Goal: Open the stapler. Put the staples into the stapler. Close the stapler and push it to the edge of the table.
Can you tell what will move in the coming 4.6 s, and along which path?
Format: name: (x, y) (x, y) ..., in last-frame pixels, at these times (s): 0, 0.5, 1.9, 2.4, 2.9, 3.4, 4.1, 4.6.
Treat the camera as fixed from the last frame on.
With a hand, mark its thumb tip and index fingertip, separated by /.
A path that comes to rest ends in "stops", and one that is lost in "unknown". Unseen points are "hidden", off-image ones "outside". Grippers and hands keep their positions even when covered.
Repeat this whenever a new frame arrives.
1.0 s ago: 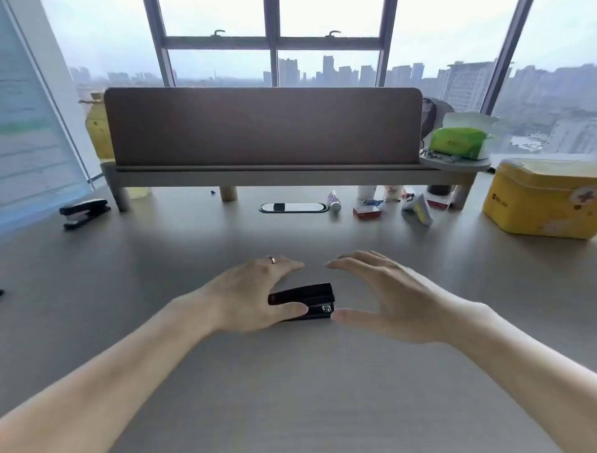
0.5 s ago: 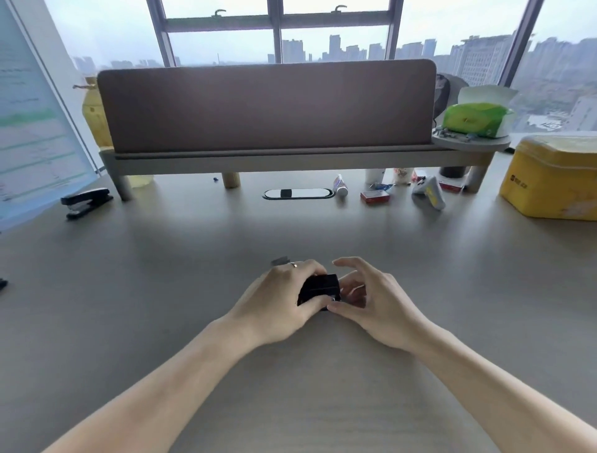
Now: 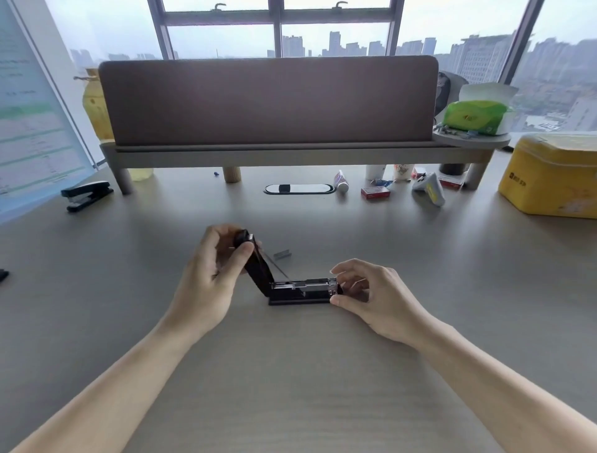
black stapler: (297, 290) (288, 290) (300, 290) (300, 290) (304, 294) (307, 295) (310, 292) (293, 291)
silver strip of staples: (282, 254) (282, 254) (315, 252) (320, 252) (314, 278) (320, 281) (321, 280) hidden
left hand: (249, 245)/(247, 239) (242, 293)/(245, 277) (309, 255)/(311, 243) (315, 256)/(306, 255) (307, 279)/(305, 280) (311, 283)/(312, 281) (308, 290)/(307, 282) (257, 303)/(262, 288)
right hand: (331, 299)/(332, 274) (331, 297)/(329, 278) (322, 237)/(323, 256) (324, 257)/(326, 256) (334, 290)/(335, 285) (339, 284)/(335, 285) (339, 286)/(339, 280) (328, 299)/(331, 270)

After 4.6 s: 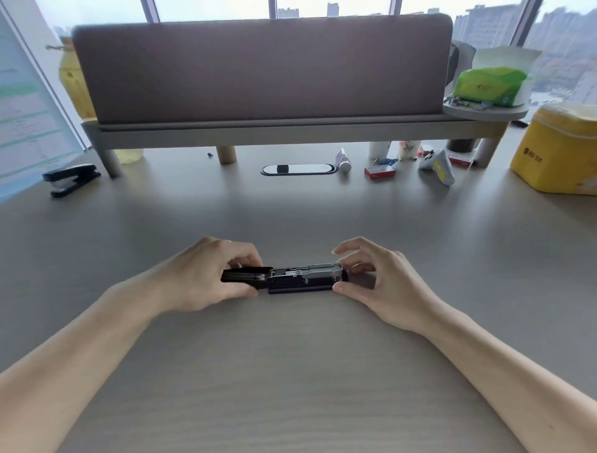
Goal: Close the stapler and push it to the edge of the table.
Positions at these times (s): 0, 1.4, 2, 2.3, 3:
black stapler: (295, 278) (329, 272) (319, 272) (307, 271) (277, 178)
left hand: (256, 292)/(260, 276) (335, 230)/(304, 270) (328, 251)/(305, 250) (289, 283)/(275, 268) (269, 187)/(257, 180)
right hand: (332, 287)/(335, 255) (334, 287)/(338, 238) (330, 289)/(342, 229) (330, 302)/(339, 238) (320, 268)/(322, 221)

